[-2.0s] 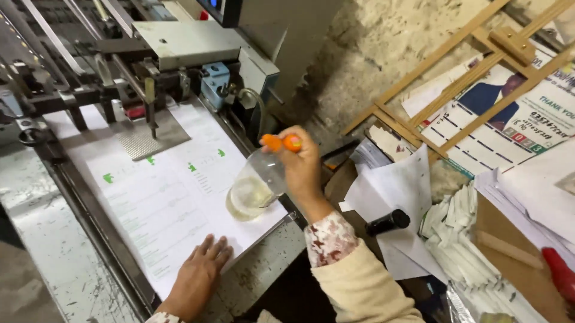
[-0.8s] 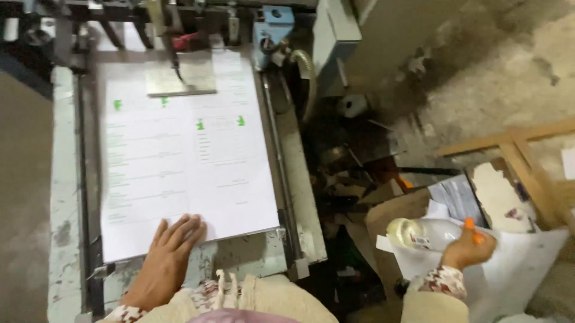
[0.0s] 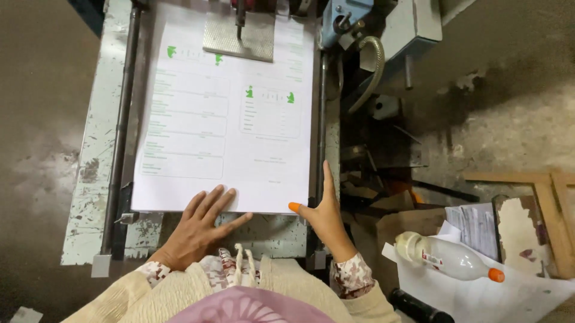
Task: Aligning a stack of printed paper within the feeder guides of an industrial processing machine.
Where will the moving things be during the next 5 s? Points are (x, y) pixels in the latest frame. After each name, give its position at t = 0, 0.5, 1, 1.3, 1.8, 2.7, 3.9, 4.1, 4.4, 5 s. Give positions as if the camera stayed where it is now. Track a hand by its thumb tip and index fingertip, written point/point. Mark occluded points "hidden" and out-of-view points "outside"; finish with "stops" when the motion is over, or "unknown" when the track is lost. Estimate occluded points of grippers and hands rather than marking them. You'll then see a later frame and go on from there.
left hand: (202, 229)/(248, 213) (229, 229)/(243, 210) (227, 226)/(245, 205) (229, 231)/(251, 212) (229, 230)/(244, 211) (229, 231)/(247, 211) (202, 225)/(248, 207) (199, 224)/(250, 210) (199, 225)/(253, 215) (206, 226)/(250, 210)
right hand: (292, 203)/(327, 160) (281, 199)/(326, 158) (289, 202)/(328, 160) (285, 201)/(329, 158) (284, 201)/(329, 160) (285, 201)/(330, 159) (296, 202)/(330, 161) stops

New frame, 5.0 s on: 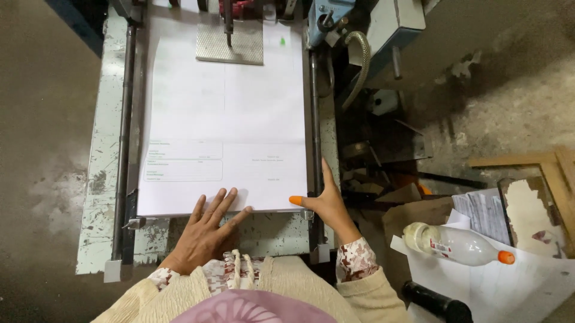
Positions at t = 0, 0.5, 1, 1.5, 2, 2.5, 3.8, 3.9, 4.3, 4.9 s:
stack of green-printed white paper: (225, 117) (226, 118) (226, 117) (227, 118) (227, 118) (228, 119) (224, 128) (223, 128) (220, 127) (218, 121)
left hand: (208, 228)/(248, 208) (223, 227)/(252, 212) (216, 233)/(250, 206) (223, 226)/(254, 211) (240, 236)/(253, 210) (224, 233)/(248, 209) (231, 235)/(246, 209) (230, 234)/(247, 210) (236, 241)/(241, 211) (222, 228)/(236, 209)
right hand: (292, 197)/(324, 157) (288, 194)/(323, 155) (293, 196)/(324, 158) (288, 194)/(324, 155) (284, 191)/(327, 154) (286, 192)/(326, 155) (291, 206)/(320, 161) (290, 205)/(321, 161) (282, 201)/(310, 160) (284, 198)/(315, 165)

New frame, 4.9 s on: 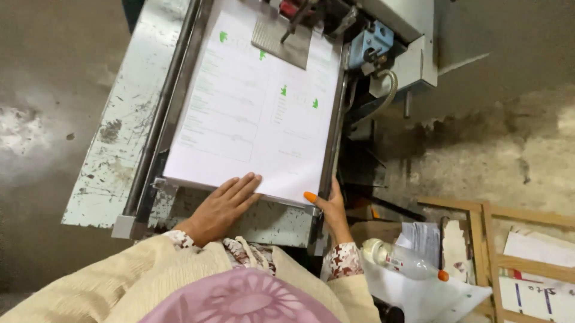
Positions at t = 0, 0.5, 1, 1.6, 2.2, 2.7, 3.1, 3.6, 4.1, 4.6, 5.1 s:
stack of green-printed white paper: (261, 108) (264, 110) (270, 108) (270, 108) (272, 108) stops
left hand: (239, 207)/(260, 192) (232, 211)/(266, 192) (245, 212)/(275, 198) (244, 210)/(274, 192) (247, 214)/(278, 198) (247, 213)/(278, 197) (251, 214)/(282, 199) (247, 212)/(277, 194) (249, 213)/(275, 197) stops

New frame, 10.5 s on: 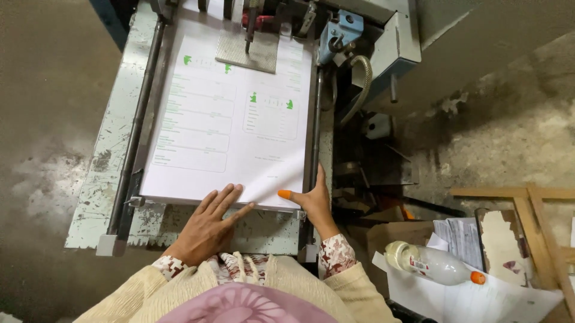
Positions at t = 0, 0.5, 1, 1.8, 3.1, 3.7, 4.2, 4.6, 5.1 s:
stack of green-printed white paper: (234, 118) (234, 118) (236, 118) (234, 118) (227, 120) (231, 118) (229, 117) (229, 118) (223, 121)
left hand: (231, 226)/(254, 204) (230, 223)/(250, 200) (230, 225)/(255, 206) (230, 226)/(255, 205) (224, 223)/(244, 197) (229, 228)/(250, 205) (230, 225)/(243, 198) (222, 222)/(245, 199) (231, 229)/(241, 198)
right hand: (279, 192)/(319, 160) (284, 200)/(319, 165) (279, 197)/(317, 162) (280, 199)/(315, 163) (289, 201)/(317, 168) (280, 198)/(311, 160) (280, 198)/(308, 161) (284, 200)/(312, 164) (283, 201)/(310, 166)

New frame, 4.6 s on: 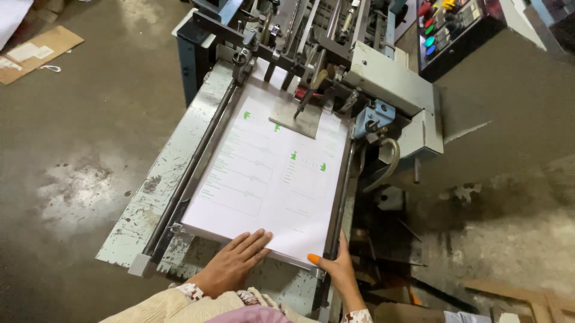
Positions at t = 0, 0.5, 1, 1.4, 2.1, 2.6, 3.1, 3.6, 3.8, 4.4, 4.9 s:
left hand: (245, 265)/(273, 247) (251, 273)/(272, 245) (251, 271)/(278, 255) (252, 269)/(280, 256) (251, 267)/(279, 248) (258, 267)/(277, 250) (256, 267)/(285, 252) (260, 268)/(286, 254) (258, 267)/(284, 251) stops
right hand: (310, 256)/(338, 226) (308, 256)/(335, 227) (303, 251)/(335, 224) (295, 244)/(337, 217) (308, 254)/(342, 225) (306, 249)/(341, 223) (308, 253)/(343, 225) (306, 247)/(342, 225) (303, 246)/(339, 222) (316, 259)/(315, 236) (314, 251)/(315, 239)

